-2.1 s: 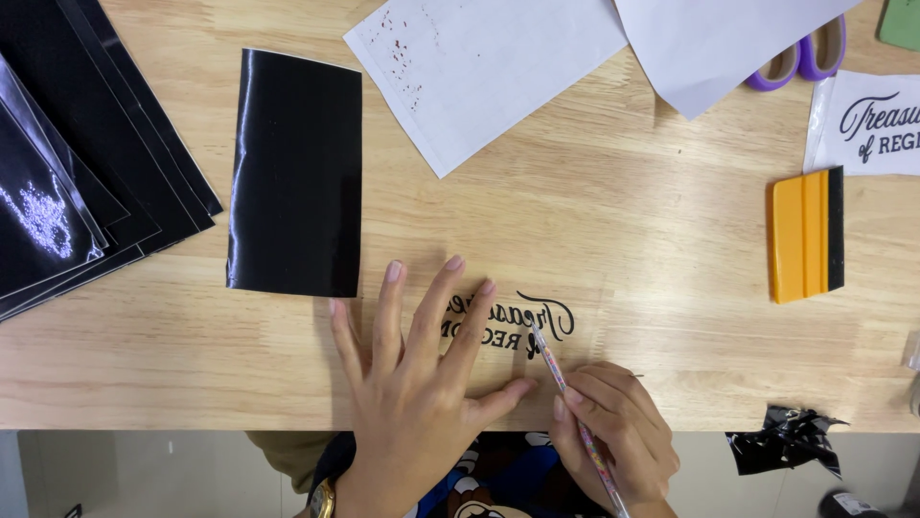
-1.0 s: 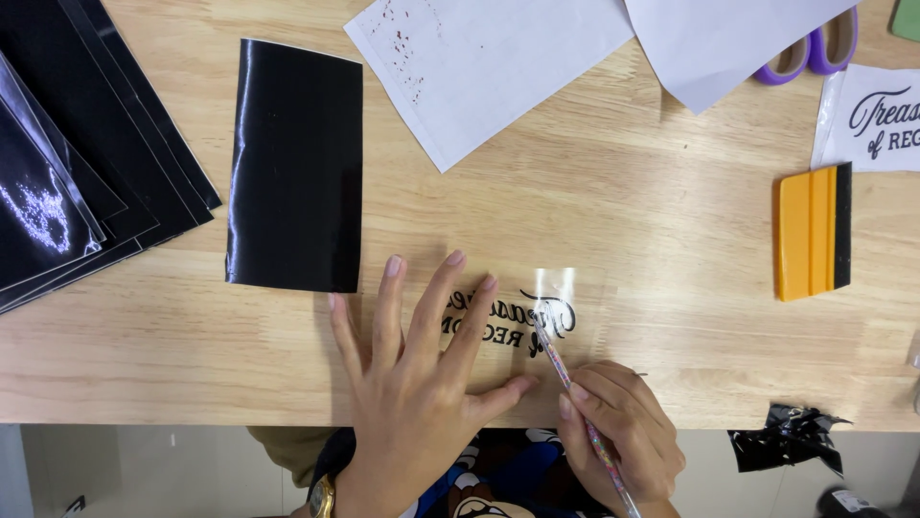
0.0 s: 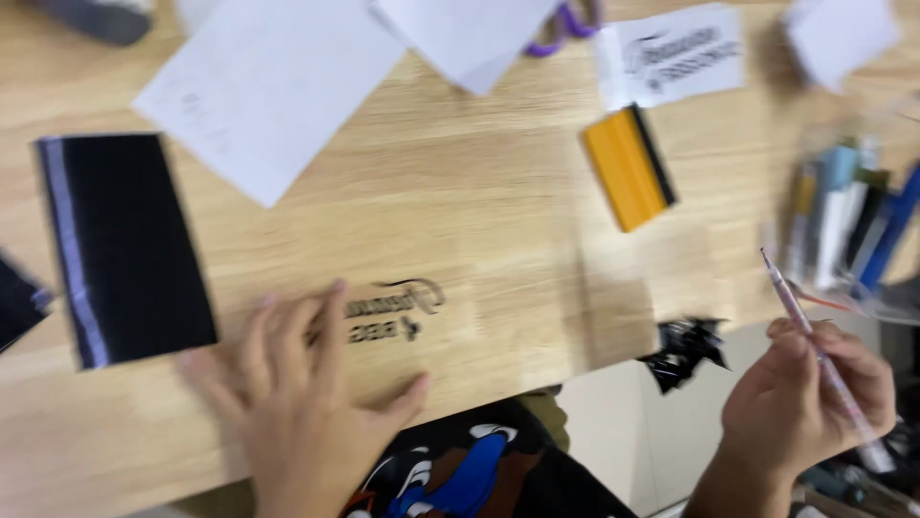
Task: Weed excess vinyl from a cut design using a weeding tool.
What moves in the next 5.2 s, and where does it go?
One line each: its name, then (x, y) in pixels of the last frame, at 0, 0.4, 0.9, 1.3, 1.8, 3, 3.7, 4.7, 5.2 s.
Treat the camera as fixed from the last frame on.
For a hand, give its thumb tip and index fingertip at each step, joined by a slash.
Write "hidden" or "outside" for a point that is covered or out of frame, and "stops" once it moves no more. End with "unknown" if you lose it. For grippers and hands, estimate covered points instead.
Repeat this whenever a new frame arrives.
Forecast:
weeding pen with colorful glitter barrel: (825, 360) (874, 378) (835, 371) (837, 374) (817, 374) (799, 471) (914, 380) (800, 366) (858, 395)
left hand: (428, 372)/(339, 288) (433, 375)/(345, 312) (684, 359)/(701, 332) (683, 332)/(698, 330) (698, 347)/(693, 358) (706, 362)/(674, 398) (678, 356)/(704, 322) (684, 366)/(680, 355) (676, 357)/(690, 344)
right hand: (793, 346)/(811, 351) (856, 369)/(853, 379) (824, 361)/(822, 370) (827, 359)/(822, 375) (797, 356)/(798, 370) (833, 496)/(810, 511) (916, 372)/(881, 388) (809, 356)/(753, 361) (860, 391)/(795, 395)

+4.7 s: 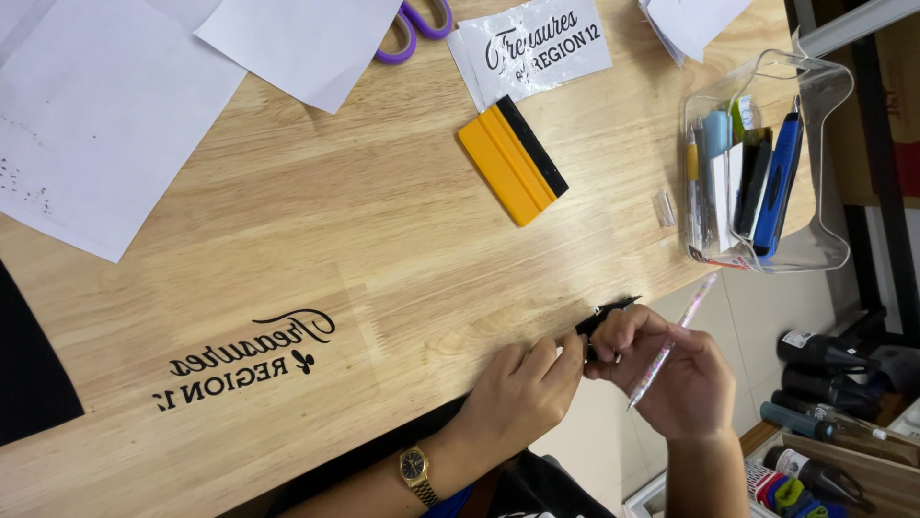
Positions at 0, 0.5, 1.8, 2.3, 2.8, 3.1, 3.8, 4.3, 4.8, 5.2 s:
weeding pen with colorful glitter barrel: (671, 342) (723, 364) (387, 439) (345, 432) stops
left hand: (571, 360)/(570, 348) (561, 352)/(575, 336) (299, 403)/(216, 356) (292, 386)/(216, 339) (282, 383)/(212, 339) stops
right hand: (679, 331)/(631, 344) (725, 359)/(671, 372) (353, 423)/(371, 422) (322, 424)/(334, 417) (319, 418)/(332, 415) (316, 418)/(327, 415) (320, 419)/(332, 415) (318, 421)/(329, 416) (324, 419)/(332, 415) (327, 420)/(332, 415)

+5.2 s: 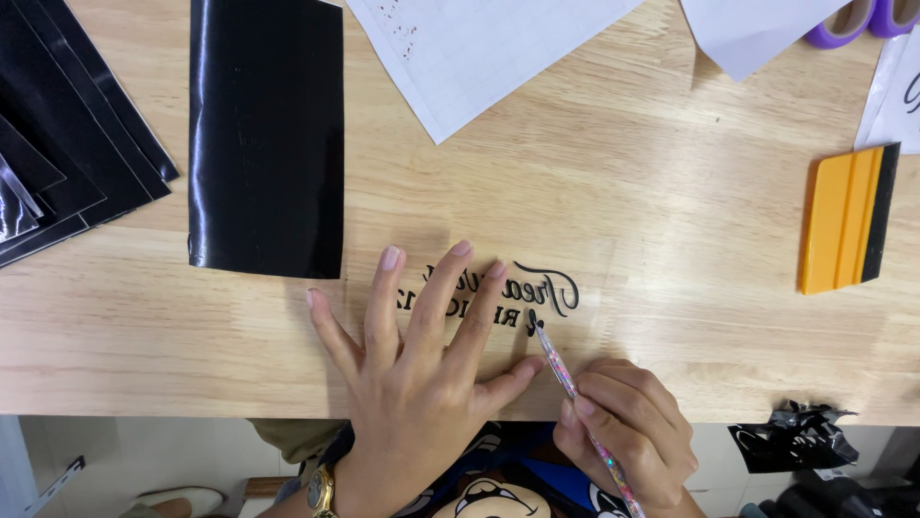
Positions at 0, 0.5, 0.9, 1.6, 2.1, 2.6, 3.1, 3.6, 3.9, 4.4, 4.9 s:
weeding pen with colorful glitter barrel: (595, 430) (626, 422) (661, 411) (655, 413) (659, 409) (663, 395) stops
left hand: (544, 347)/(502, 266) (549, 353)/(501, 265) (552, 356)/(502, 265) (550, 355)/(502, 266) (551, 354)/(503, 265) (555, 356)/(501, 264) (554, 355)/(503, 264) (556, 355)/(504, 266) stops
right hand: (566, 402)/(581, 404) (593, 399)/(610, 393) (623, 386)/(629, 380) (613, 376)/(621, 379) (618, 376)/(624, 377) (621, 365)/(620, 367) (629, 367)/(629, 377) (626, 364)/(627, 377) (622, 365)/(625, 376) (623, 365)/(624, 373) (625, 367)/(628, 364)

